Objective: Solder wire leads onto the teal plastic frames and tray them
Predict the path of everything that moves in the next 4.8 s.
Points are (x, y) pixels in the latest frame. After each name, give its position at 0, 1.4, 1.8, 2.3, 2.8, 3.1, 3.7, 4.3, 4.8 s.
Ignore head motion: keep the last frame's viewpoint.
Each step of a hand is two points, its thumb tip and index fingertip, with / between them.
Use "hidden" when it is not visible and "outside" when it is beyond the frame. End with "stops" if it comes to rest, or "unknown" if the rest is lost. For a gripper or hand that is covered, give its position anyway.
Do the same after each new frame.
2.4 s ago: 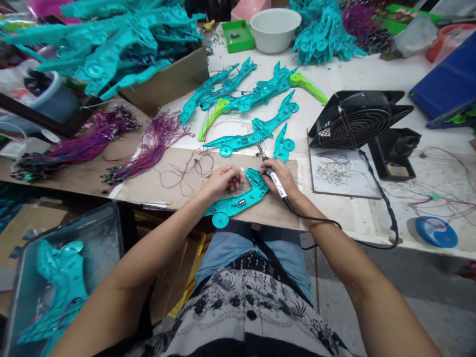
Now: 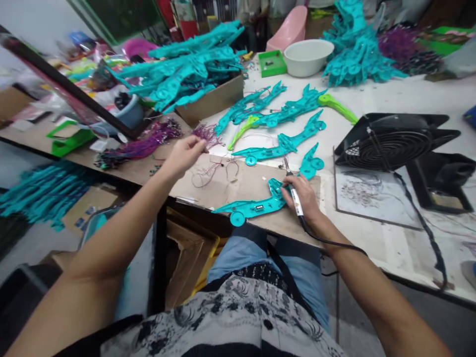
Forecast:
white soldering iron: (295, 199) (303, 197) (298, 200) (299, 199) (299, 198) (297, 198) (296, 198) (302, 174) (336, 169)
teal plastic frame: (277, 200) (278, 198) (279, 201) (283, 201) (284, 201) (280, 200) (278, 200) (266, 203) (266, 203)
thin red and purple wire lead: hidden hidden hidden hidden hidden (127, 94) (130, 38) (245, 126) (270, 172)
right hand: (282, 188)/(281, 183) (290, 181)/(288, 173) (282, 187)/(282, 179) (284, 189)/(287, 180) (283, 189)/(287, 181) (282, 187)/(283, 180) (281, 186)/(281, 181) (254, 172)/(274, 149) (306, 157)/(307, 149)

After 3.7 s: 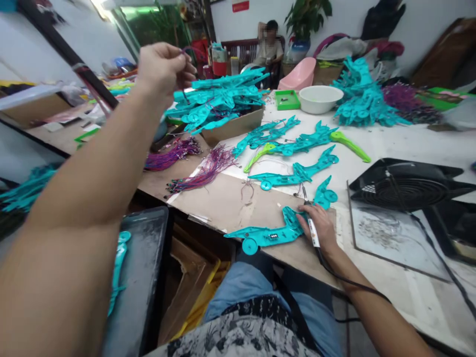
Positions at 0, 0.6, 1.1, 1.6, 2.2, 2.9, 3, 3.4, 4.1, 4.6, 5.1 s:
white soldering iron: (312, 229) (343, 216) (360, 208) (370, 255) (434, 277) (435, 288) (409, 299) (358, 309) (368, 314) (365, 313) (363, 315)
teal plastic frame: (292, 228) (300, 238) (300, 238) (302, 222) (310, 219) (317, 220) stops
thin red and purple wire lead: (186, 79) (290, 167) (294, 202) (295, 204) (287, 215) (297, 217) (296, 218) (294, 221) (298, 219) stops
left hand: (184, 56)/(187, 57) (285, 157)/(283, 157) (275, 229)/(274, 230) (278, 215)/(278, 218) (280, 226)/(280, 230) (290, 227)/(290, 228) (288, 229)/(289, 231) (283, 233)/(284, 235) (292, 232)/(291, 235) stops
right hand: (297, 215)/(297, 209) (295, 208)/(311, 187) (328, 191)/(330, 185) (349, 231)/(339, 215) (410, 242)/(400, 236) (401, 250)/(391, 241) (373, 259)/(363, 250) (321, 271)/(313, 262) (331, 273)/(324, 262) (329, 272)/(322, 263) (327, 274)/(319, 263)

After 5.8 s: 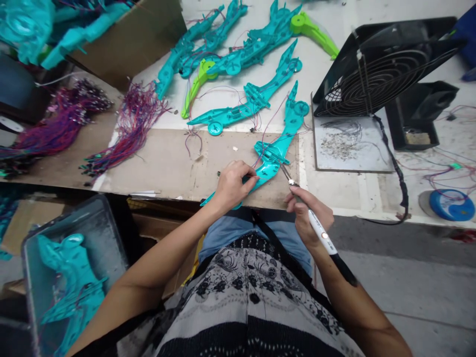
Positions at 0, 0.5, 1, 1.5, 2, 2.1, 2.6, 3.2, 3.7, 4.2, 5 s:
white soldering iron: (318, 228) (288, 204) (276, 207) (311, 238) (313, 237) (311, 236) (312, 238) (322, 231) (321, 225) (287, 199) (269, 187)
thin red and purple wire lead: (260, 161) (258, 165) (249, 169) (239, 173) (241, 173) (241, 173) (241, 173) (241, 173) (241, 174) (240, 173) (235, 172)
left hand: (256, 177)/(255, 179) (255, 176)/(255, 179) (243, 182)/(245, 184) (243, 184)/(243, 186) (248, 185)/(248, 188) (248, 185)/(248, 188) (248, 185)/(248, 188) (248, 185)/(247, 188) (247, 186)/(246, 182) (227, 167)/(225, 165) (235, 175)/(233, 170)
right hand: (296, 205)/(290, 189) (270, 182)/(268, 170) (256, 188)/(252, 174) (277, 209)/(269, 205) (279, 209)/(271, 205) (278, 208)/(270, 205) (277, 209)/(269, 207) (304, 212)/(294, 185) (302, 204)/(292, 179) (260, 175)/(259, 169) (239, 171)/(240, 159)

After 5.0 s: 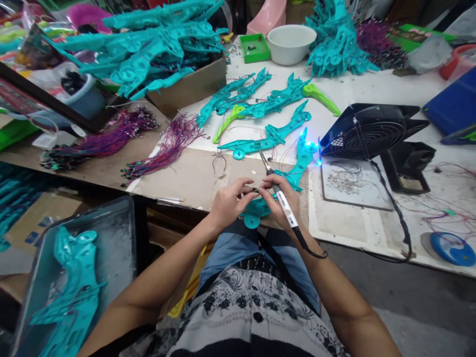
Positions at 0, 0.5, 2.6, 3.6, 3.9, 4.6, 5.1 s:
white soldering iron: (286, 206) (287, 211) (320, 193) (304, 218) (302, 226) (272, 162) (295, 172)
teal plastic frame: (286, 182) (287, 182) hidden (95, 278) stops
teal plastic frame: (274, 137) (274, 137) (274, 137) (274, 177) (265, 178) (222, 165) (222, 167)
long looped red and blue wire: hidden hidden hidden (269, 191) (273, 196) (254, 189) (263, 191)
right hand: (260, 189)/(263, 181) (266, 190)/(267, 182) (303, 178)/(302, 174) (281, 202)/(290, 192) (280, 208)/(287, 199) (261, 160)/(263, 152) (287, 164)/(288, 155)

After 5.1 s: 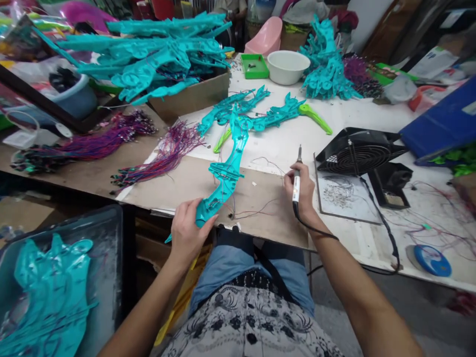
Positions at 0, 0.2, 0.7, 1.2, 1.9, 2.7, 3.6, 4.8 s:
white soldering iron: (296, 186) (313, 210) (304, 173) (289, 165) (296, 162) (297, 176) (329, 176) (325, 177)
teal plastic frame: (227, 178) (246, 182) (252, 184) stops
long looped red and blue wire: (264, 203) (275, 214) (280, 216) (280, 217) (280, 218) (277, 216) (288, 220) (284, 221)
left hand: (215, 214)/(205, 199) (228, 212)/(221, 196) (225, 206)/(226, 187) (271, 159)/(269, 159) (273, 157)/(273, 161) (250, 165)/(251, 165) (226, 218)/(229, 213) (240, 222)/(238, 223)
right hand: (289, 178)/(289, 169) (305, 194)/(304, 187) (297, 167)/(293, 159) (283, 162)/(281, 153) (288, 157)/(290, 149) (290, 172)/(288, 163) (308, 165)/(315, 152) (306, 168)/(312, 156)

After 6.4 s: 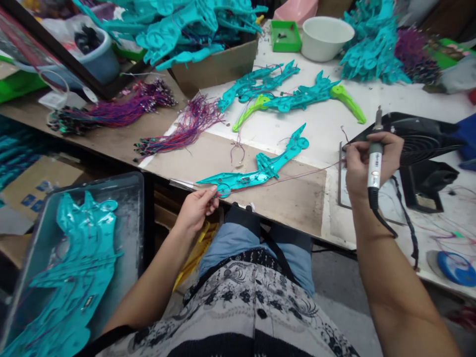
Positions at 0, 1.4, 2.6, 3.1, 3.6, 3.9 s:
white soldering iron: hidden (314, 140) (287, 169) (285, 173) (289, 170) (289, 170)
long looped red and blue wire: (297, 177) (284, 182) (266, 190) (267, 190) (270, 189) (273, 190)
left hand: (221, 187)/(219, 197) (255, 166)/(253, 169) (260, 167)/(251, 158) (262, 178)/(257, 172) (263, 177)/(258, 173) (270, 186)/(258, 175)

